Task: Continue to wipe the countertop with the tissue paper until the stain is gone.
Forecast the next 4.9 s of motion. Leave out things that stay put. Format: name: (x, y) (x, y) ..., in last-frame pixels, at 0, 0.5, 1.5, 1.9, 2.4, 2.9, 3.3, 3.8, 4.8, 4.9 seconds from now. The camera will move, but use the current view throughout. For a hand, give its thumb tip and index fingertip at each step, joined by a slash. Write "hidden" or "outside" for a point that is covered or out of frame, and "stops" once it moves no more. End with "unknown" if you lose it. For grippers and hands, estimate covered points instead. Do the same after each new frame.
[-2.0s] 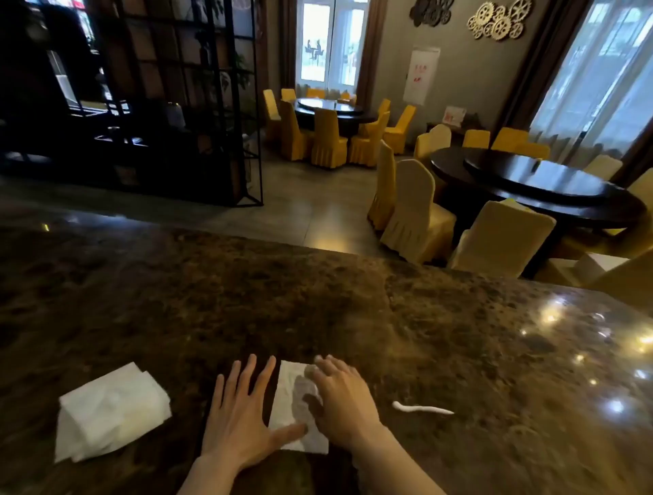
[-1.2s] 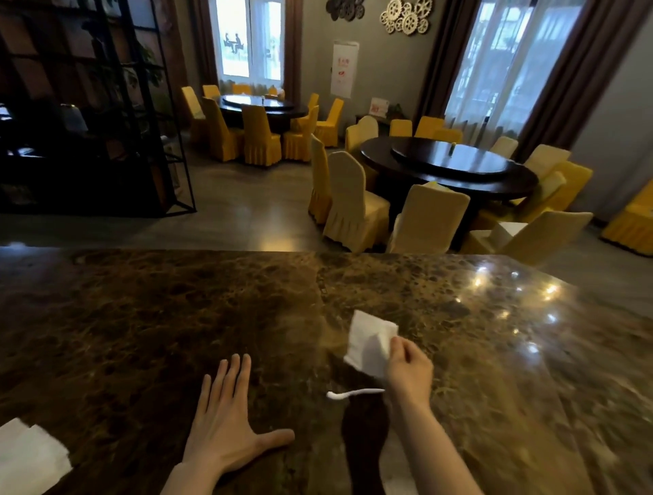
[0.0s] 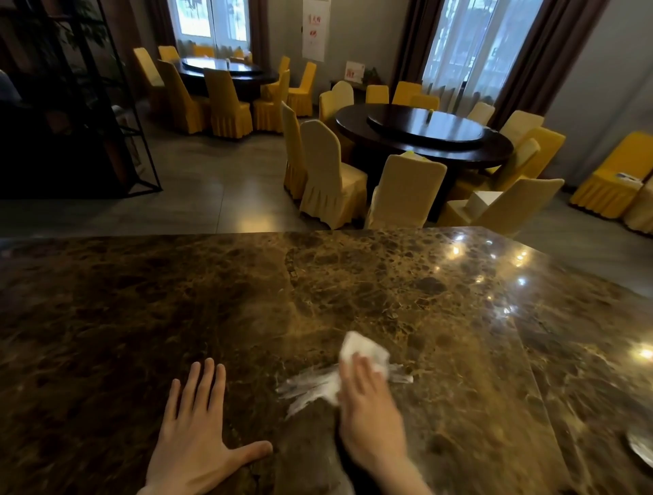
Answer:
folded white tissue paper: (363, 355) (339, 363) (332, 368) (329, 364) (344, 362) (368, 358) (386, 351) (319, 356) (353, 369) (375, 359)
right hand: (345, 386)/(350, 351) (323, 391)/(323, 358) (323, 407)/(317, 368) (320, 402)/(310, 365) (323, 408)/(314, 384) (352, 397)/(344, 386) (374, 377)/(363, 370) (310, 379)/(302, 374) (360, 374)/(361, 379) (381, 365)/(378, 367)

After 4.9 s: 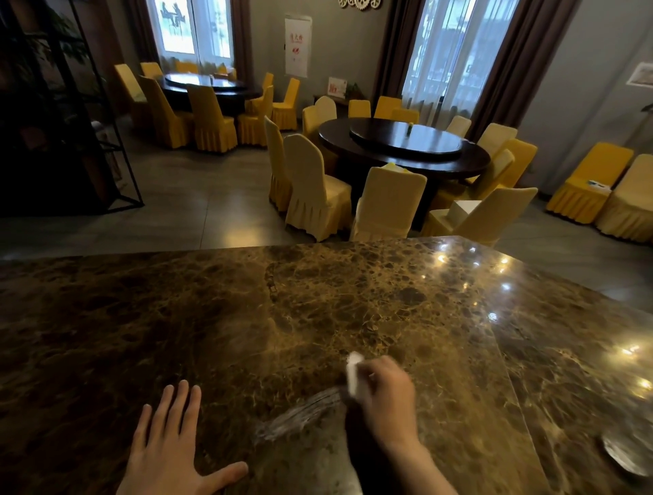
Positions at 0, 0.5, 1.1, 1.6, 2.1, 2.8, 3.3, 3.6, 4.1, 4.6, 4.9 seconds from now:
folded white tissue paper: (354, 373) (372, 367) (399, 361) (354, 377) (392, 367) (379, 361) (398, 362) (314, 382) (276, 398) (337, 384) (266, 417)
right hand: (359, 379)/(356, 381) (374, 378)/(368, 371) (413, 369)/(406, 366) (349, 400)/(340, 390) (399, 385)/(390, 379) (384, 379)/(375, 373) (403, 382)/(392, 383) (322, 389)/(313, 394) (284, 405)/(274, 398) (340, 397)/(339, 400) (262, 444)/(263, 433)

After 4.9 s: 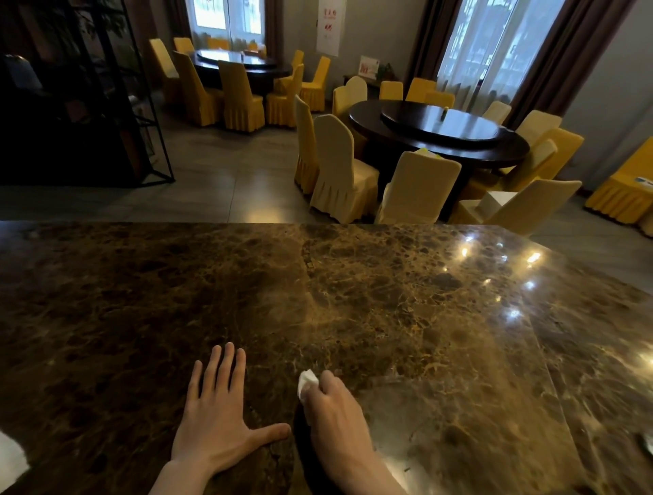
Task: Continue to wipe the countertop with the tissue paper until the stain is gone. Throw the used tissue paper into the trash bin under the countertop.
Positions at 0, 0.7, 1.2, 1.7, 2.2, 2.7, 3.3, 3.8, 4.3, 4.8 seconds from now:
folded white tissue paper: (307, 383) (424, 355) (429, 358) (390, 354) (388, 348) (418, 372) (376, 362) (405, 348) (290, 413) outside
left hand: (289, 424)/(236, 346) (291, 424)/(236, 345) (290, 424)/(236, 346) (289, 424)/(236, 347) (290, 423)/(237, 347) (289, 422)/(235, 346) (290, 422)/(236, 346) (289, 423)/(236, 346) (289, 423)/(237, 347) (290, 431)/(241, 360)
right hand: (304, 407)/(303, 397) (431, 369)/(424, 369) (439, 368)/(432, 370) (395, 366)/(391, 369) (391, 360)/(391, 361) (430, 373)/(432, 377) (378, 363)/(371, 358) (410, 352)/(402, 349) (298, 408)/(290, 408) outside

